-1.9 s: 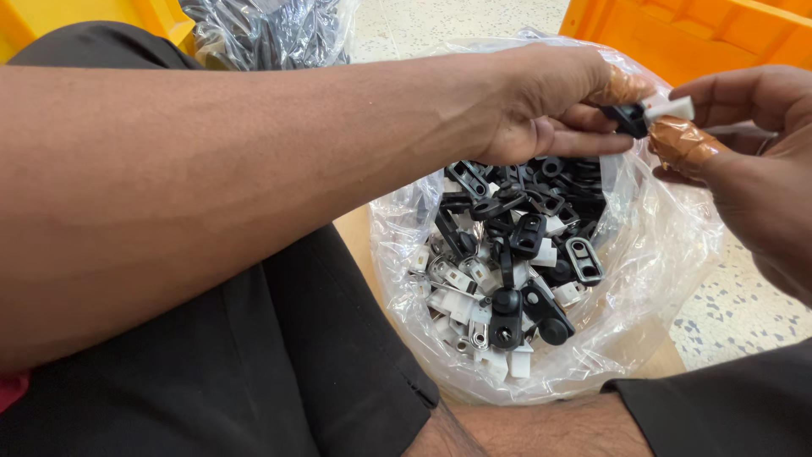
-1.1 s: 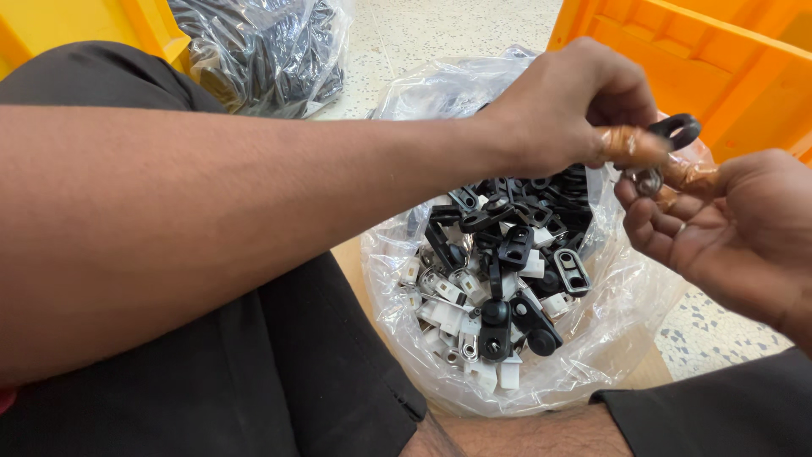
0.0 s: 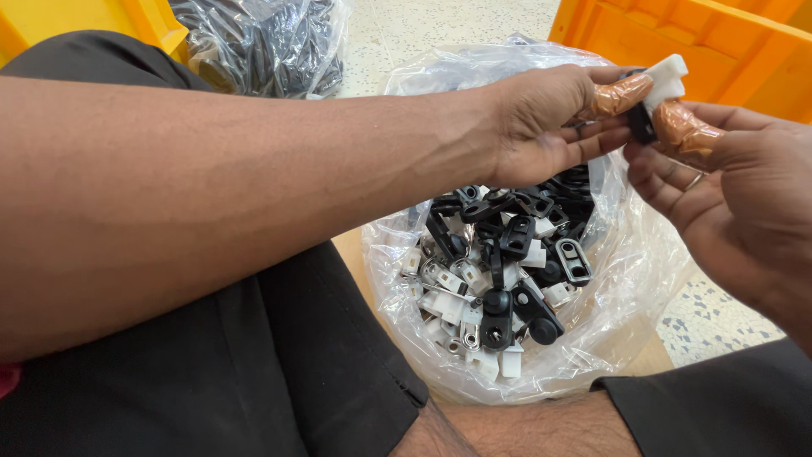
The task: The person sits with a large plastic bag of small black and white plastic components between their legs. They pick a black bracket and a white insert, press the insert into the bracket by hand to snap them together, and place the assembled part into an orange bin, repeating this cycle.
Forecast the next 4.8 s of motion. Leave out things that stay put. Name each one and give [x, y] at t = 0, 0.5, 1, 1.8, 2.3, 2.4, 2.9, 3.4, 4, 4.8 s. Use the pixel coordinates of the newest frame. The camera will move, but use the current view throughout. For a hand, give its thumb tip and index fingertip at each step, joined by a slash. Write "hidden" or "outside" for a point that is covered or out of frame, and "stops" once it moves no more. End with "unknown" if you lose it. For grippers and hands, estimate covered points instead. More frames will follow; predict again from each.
black plastic bracket: [641, 122] [645, 143] [663, 147] [652, 178] [631, 195] [618, 176] [644, 148] [667, 175] [666, 168] hidden
white insert with metal tab: [664, 80] [656, 115] [678, 120] [668, 156] [653, 177] [643, 161] [620, 119] [653, 123] [651, 123] hidden
left hand: [640, 80]/[658, 79] [639, 107]/[644, 124] [665, 95]/[670, 128] [660, 129]/[661, 148] [661, 155]/[643, 159] [651, 138]/[627, 159] [641, 128]/[642, 147] [672, 112]/[672, 144] [657, 140]/[657, 151] [501, 181]/[502, 145]
right hand: [682, 136]/[666, 105] [707, 92]/[679, 116] [714, 114]/[668, 112] [711, 96]/[659, 113] [696, 111]/[647, 136] [673, 115]/[643, 143] [681, 102]/[651, 130] [690, 146]/[665, 126] [680, 114]/[645, 124] [588, 210]/[588, 198]

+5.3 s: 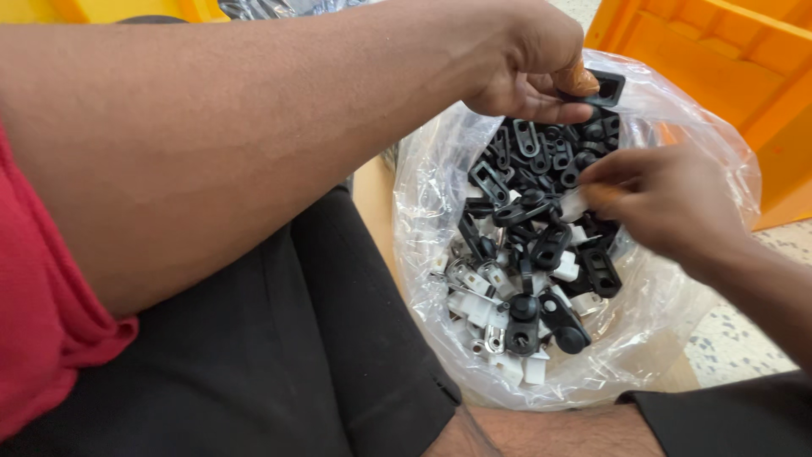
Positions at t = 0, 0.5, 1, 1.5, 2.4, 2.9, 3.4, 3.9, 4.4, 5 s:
black plastic bracket: [599, 88] [652, 120] [650, 112] [708, 93] [680, 141] [680, 142] [690, 144] [691, 166] [682, 181] [689, 163]
white insert with metal tab: [574, 203] [681, 132] [696, 124] [732, 109] [727, 99] [716, 130] [705, 118] [714, 143] [706, 163] [685, 114]
left hand: [598, 80]/[593, 87] [655, 106]/[663, 118] [680, 106]/[677, 127] [697, 103]/[691, 99] [692, 106]/[684, 113] [677, 92]/[665, 128] [708, 88]/[715, 122] [719, 117]/[714, 140] [710, 137]/[694, 155] [716, 131]/[701, 142]
right hand: [590, 193]/[588, 183] [716, 152]/[707, 131] [679, 138]/[683, 111] [746, 138]/[703, 109] [736, 137]/[719, 101] [734, 140]/[709, 105] [731, 120]/[712, 104] [756, 92]/[715, 109] [742, 101]/[711, 112] [729, 132]/[703, 124]

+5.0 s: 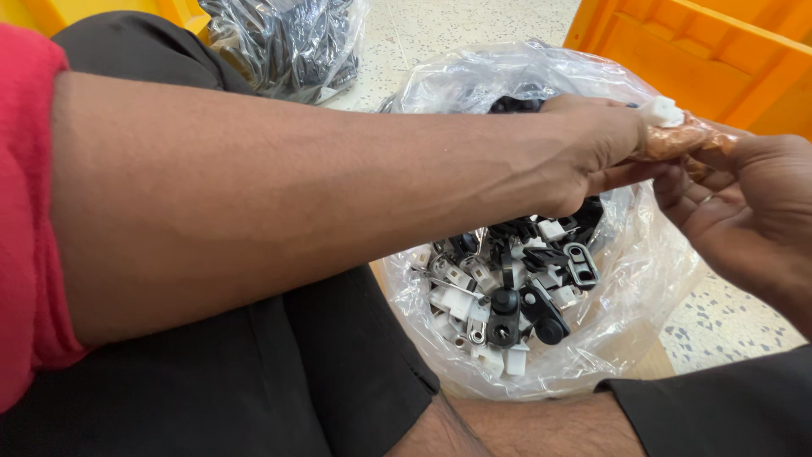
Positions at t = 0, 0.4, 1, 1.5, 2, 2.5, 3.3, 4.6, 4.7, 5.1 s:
black plastic bracket: [665, 161] [670, 148] [694, 161] [682, 163] hidden hidden hidden hidden hidden hidden
white insert with metal tab: [661, 113] [665, 98] [690, 106] [679, 113] hidden hidden hidden hidden hidden hidden
black plastic bracket: hidden hidden hidden hidden hidden [542, 123] [586, 125] [664, 87] [666, 86] [689, 106]
white insert with metal tab: hidden hidden hidden hidden hidden hidden [586, 218] [694, 100] [695, 97] [664, 149]
left hand: [691, 130]/[676, 141] [667, 105]/[667, 139] [706, 104]/[699, 142] [689, 122]/[686, 148] [611, 152]/[580, 158] [594, 133]/[577, 119] [631, 92]/[618, 119] [653, 95]/[662, 100] [652, 94]/[664, 95] [679, 121]/[670, 101]
right hand: [703, 131]/[678, 123] [700, 121]/[681, 122] [712, 96]/[688, 106] [705, 113]/[678, 108] [714, 85]/[690, 82] [582, 249]/[581, 228] [618, 193]/[592, 201] [697, 123]/[686, 95] [702, 120]/[684, 96] [706, 139]/[664, 137]

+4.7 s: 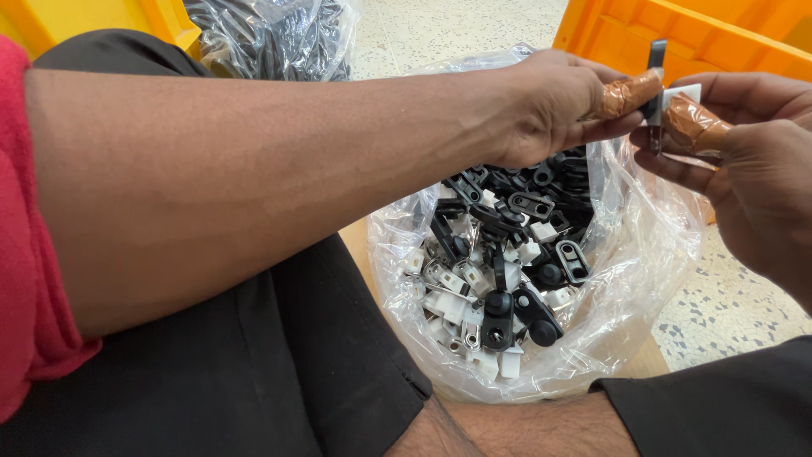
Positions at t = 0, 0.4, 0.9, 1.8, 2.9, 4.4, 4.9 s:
black plastic bracket: [653, 86] [677, 105] [637, 132] [643, 151] [653, 174] [662, 153] [671, 181]
white insert with metal tab: [681, 96] [655, 148] [688, 93] [658, 126] [673, 155] [644, 120] [655, 134]
left hand: [640, 94]/[652, 95] [667, 120]/[658, 101] [651, 106]/[650, 112] [643, 106]/[643, 128] [662, 132]/[658, 148] [650, 132]/[652, 151] [671, 143]/[667, 159]
right hand: [689, 118]/[671, 96] [694, 137]/[654, 136] [714, 126]/[699, 95] [706, 96]/[687, 98] [715, 80]/[673, 111] [688, 121]/[659, 135] [672, 129]/[657, 121]

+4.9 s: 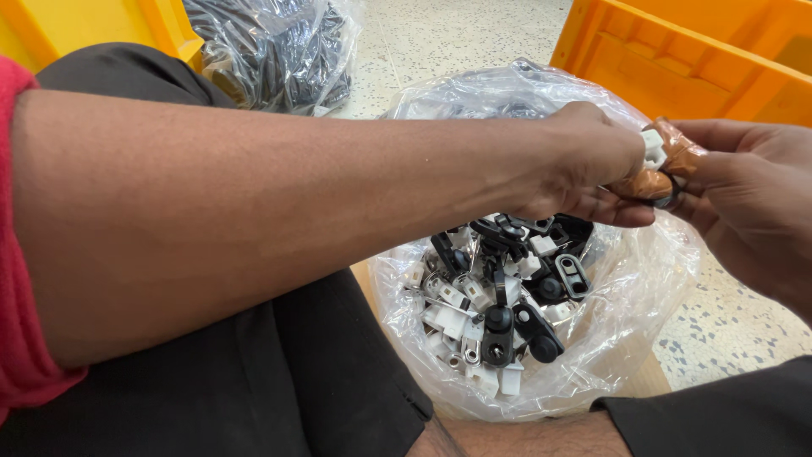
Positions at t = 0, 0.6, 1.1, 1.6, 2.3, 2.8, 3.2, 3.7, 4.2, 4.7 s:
black plastic bracket: hidden hidden hidden hidden [596, 161] [609, 118] [653, 114] [624, 143] [621, 136] [616, 154]
white insert with metal tab: hidden hidden hidden hidden [640, 145] [649, 127] [638, 164] [650, 123] [649, 97] [632, 133]
left hand: [669, 158]/[665, 174] [578, 138]/[569, 148] [530, 228]/[538, 211] [526, 168]/[519, 170] [600, 143]/[597, 159] [627, 123]/[619, 141] [637, 151]/[636, 113] [635, 122]/[629, 152] [618, 108]/[624, 112] [629, 96]/[617, 153]
right hand: [669, 144]/[654, 136] [700, 98]/[679, 101] [576, 237]/[578, 231] [542, 252]/[547, 235] [657, 162]/[658, 137] [658, 148]/[651, 129] [678, 162]/[639, 143] [666, 143]/[663, 115] [666, 135]/[652, 131] [666, 129]/[646, 124]

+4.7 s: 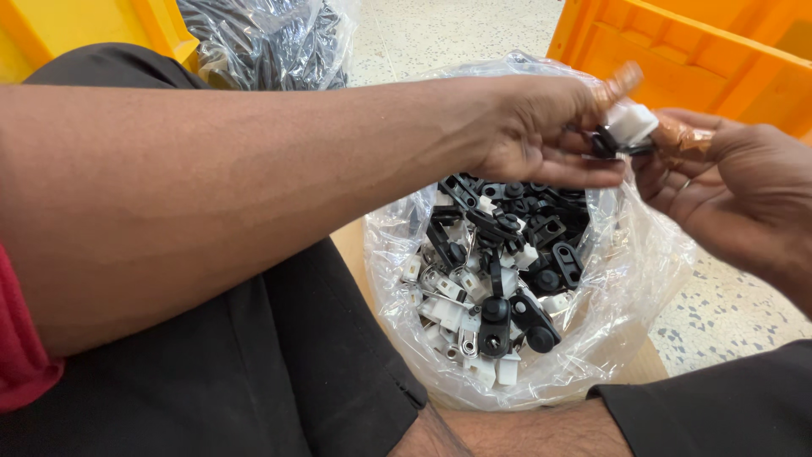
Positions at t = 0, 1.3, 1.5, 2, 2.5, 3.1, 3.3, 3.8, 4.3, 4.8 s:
black plastic bracket: [614, 145] [627, 190] [626, 185] [635, 163] [645, 139] [650, 169] [650, 149] [642, 143] hidden hidden
white insert with metal tab: [631, 123] [649, 172] [648, 168] [618, 111] [620, 95] [650, 114] [626, 107] [618, 96] hidden hidden
left hand: [626, 86]/[616, 144] [646, 146]/[640, 159] [659, 145]/[648, 160] [627, 115]/[631, 131] [628, 112]/[636, 131] [649, 129]/[650, 141] [638, 125]/[636, 146] [626, 117]/[629, 134] [596, 107]/[566, 111] [536, 208]/[536, 205]
right hand: [664, 118]/[645, 114] [688, 132]/[657, 127] [676, 123]/[640, 131] [660, 126]/[637, 132] [681, 111]/[655, 117] [677, 121]/[653, 110] [693, 105]/[654, 125] [677, 122]/[642, 132] [721, 53]/[696, 81] [636, 168]/[613, 169]

